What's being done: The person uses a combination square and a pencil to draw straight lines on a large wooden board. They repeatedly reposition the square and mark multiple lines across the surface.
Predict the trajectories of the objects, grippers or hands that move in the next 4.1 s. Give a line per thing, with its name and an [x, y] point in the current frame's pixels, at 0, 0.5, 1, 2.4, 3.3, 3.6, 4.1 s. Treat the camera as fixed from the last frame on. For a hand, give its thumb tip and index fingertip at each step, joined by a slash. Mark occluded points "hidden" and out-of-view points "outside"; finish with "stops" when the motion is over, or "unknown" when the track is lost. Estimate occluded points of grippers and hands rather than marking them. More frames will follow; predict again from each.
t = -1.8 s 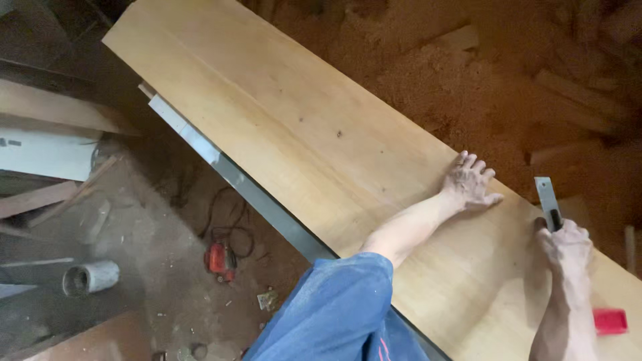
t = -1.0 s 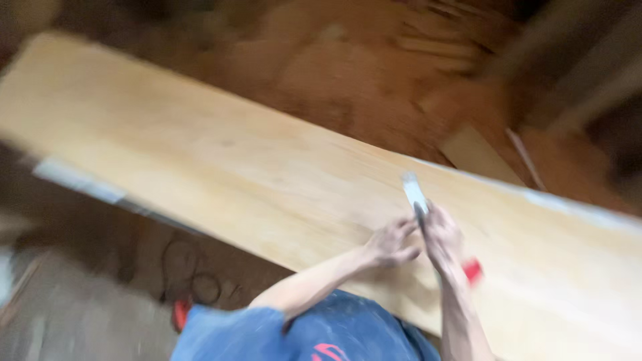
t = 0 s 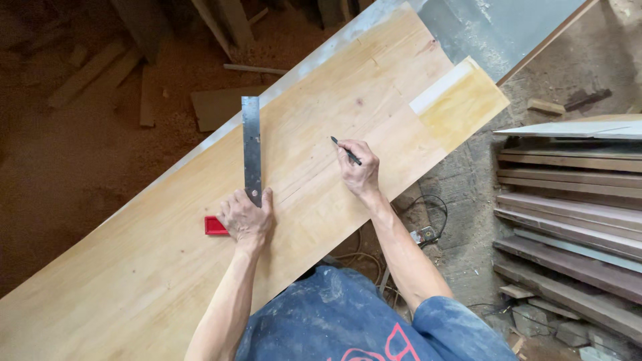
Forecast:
metal try square with red handle: [252, 170] [249, 168] [249, 165] [411, 177] [362, 104] [349, 76] [347, 74]
black pencil: [347, 151] [344, 148] [346, 183] [453, 201] [408, 150] [363, 106] [353, 108]
left hand: [269, 191]/[244, 196] [267, 188]/[245, 194] [267, 187]/[245, 194] [391, 183]/[379, 186] [331, 91]/[325, 95] [321, 60]/[314, 58] [334, 67]/[314, 53]
right hand: [341, 148]/[341, 144] [339, 144]/[339, 139] [342, 179]/[340, 176] [435, 197]/[447, 213] [398, 150]/[408, 157] [359, 107]/[368, 108] [351, 103]/[357, 103]

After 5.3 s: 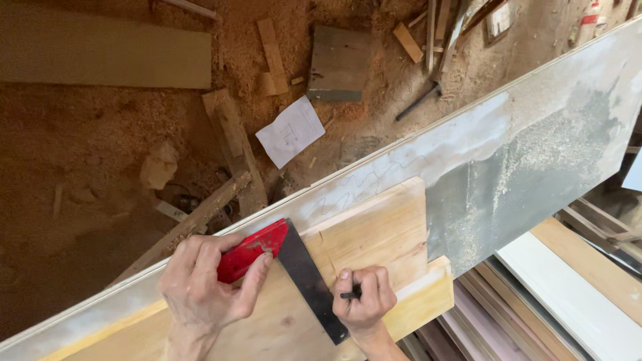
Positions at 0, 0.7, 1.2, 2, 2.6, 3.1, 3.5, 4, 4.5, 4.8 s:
metal try square with red handle: [302, 268] [429, 217] [418, 218] [416, 210] [409, 211] [404, 199] [396, 191] [400, 201] [410, 260] [416, 258]
black pencil: [351, 295] [474, 287] [467, 261] [452, 244] [447, 232] [448, 272] [451, 288] [498, 248] [410, 312] [418, 294]
left hand: [266, 253]/[238, 239] [412, 193]/[386, 173] [393, 199]/[371, 181] [392, 198]/[367, 183] [388, 197]/[364, 181] [385, 176]/[364, 156] [386, 168]/[368, 146] [391, 188]/[372, 176] [398, 302]/[405, 294] [395, 320]/[417, 292]
right hand: [351, 267]/[355, 279] [486, 274]/[460, 274] [484, 262]/[455, 248] [449, 241]/[446, 229] [441, 228]/[441, 217] [442, 268]/[444, 261] [443, 280]/[447, 276] [499, 248]/[470, 243] [398, 302]/[401, 314] [404, 285]/[405, 299]

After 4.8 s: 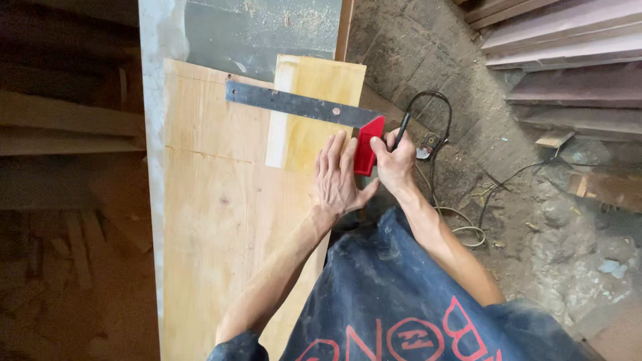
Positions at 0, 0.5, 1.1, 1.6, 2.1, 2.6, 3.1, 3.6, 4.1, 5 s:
metal try square with red handle: [327, 111] [325, 106] [327, 105] [321, 98] [349, 76] [180, 337] outside outside outside outside
black pencil: [400, 131] [394, 126] [423, 106] [341, 83] [427, 107] [320, 235] [242, 329] [226, 316] outside outside
left hand: [376, 181]/[350, 139] [375, 167]/[352, 124] [375, 165]/[354, 121] [381, 167]/[363, 127] [395, 159]/[376, 108] [238, 322]/[217, 344] outside outside outside outside
right hand: [371, 140]/[388, 149] [364, 133]/[382, 144] [419, 93]/[410, 101] [335, 85]/[334, 83] [392, 110]/[413, 108] [239, 338]/[233, 320] [257, 338]/[239, 324] [236, 330]/[229, 313] outside outside

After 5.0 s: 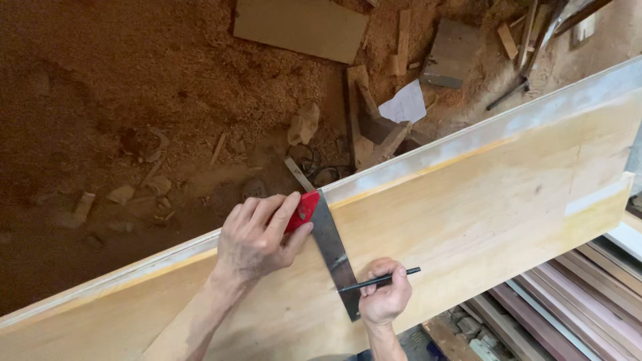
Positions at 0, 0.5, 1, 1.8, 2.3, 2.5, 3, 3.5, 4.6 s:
metal try square with red handle: [328, 239] [307, 234] [384, 245] [410, 237] [441, 252] [445, 250] [451, 239] stops
black pencil: [381, 280] [381, 282] [442, 296] [493, 311] [498, 295] [498, 283] [489, 267] [487, 261] [480, 251]
left hand: [308, 224]/[294, 193] [282, 209]/[266, 189] [364, 216]/[353, 198] [406, 215]/[403, 188] [428, 226]/[421, 198] [426, 226]/[420, 199] [433, 224]/[423, 197] stops
right hand: [407, 269]/[382, 273] [406, 271]/[383, 277] [470, 290]/[448, 291] [493, 309]/[490, 303] [496, 291]/[494, 284] [494, 280]/[493, 273] [483, 263]/[482, 256] [483, 260]/[479, 251] [475, 249]/[475, 241]

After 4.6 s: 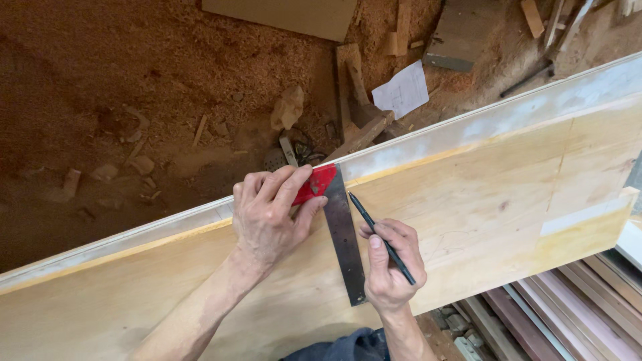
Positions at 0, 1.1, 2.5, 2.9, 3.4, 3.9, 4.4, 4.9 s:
metal try square with red handle: [341, 223] [352, 221] [358, 215] [357, 219] [362, 219] [358, 219] [362, 262] [388, 304]
black pencil: [381, 239] [402, 340] [403, 243] [397, 235] [409, 290] [412, 336] [448, 325] [406, 329]
left hand: [323, 202]/[308, 167] [328, 201]/[319, 174] [338, 199]/[324, 164] [336, 201]/[323, 167] [342, 201]/[328, 166] [337, 197]/[328, 167] [340, 247]/[317, 225] [378, 344]/[380, 349]
right hand: [375, 236]/[377, 225] [397, 337]/[399, 331] [398, 240]/[398, 231] [392, 233]/[393, 223] [401, 284]/[405, 278] [407, 332]/[410, 326] [449, 325]/[435, 314] [394, 334]/[386, 329]

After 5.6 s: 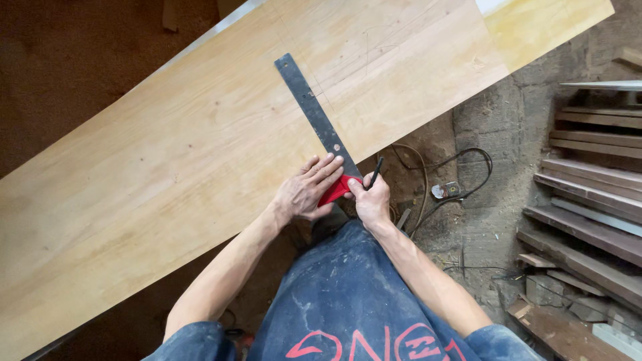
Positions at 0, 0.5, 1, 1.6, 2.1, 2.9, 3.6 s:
black pencil: [375, 173] [374, 173] [375, 173] [378, 170] [349, 123] [390, 170] [379, 163]
right hand: [352, 180]/[365, 187] [350, 179]/[362, 187] [350, 178]/[363, 187] [364, 169]/[365, 176] [344, 124]/[342, 118] [387, 168]/[385, 163] [376, 159]/[374, 154]

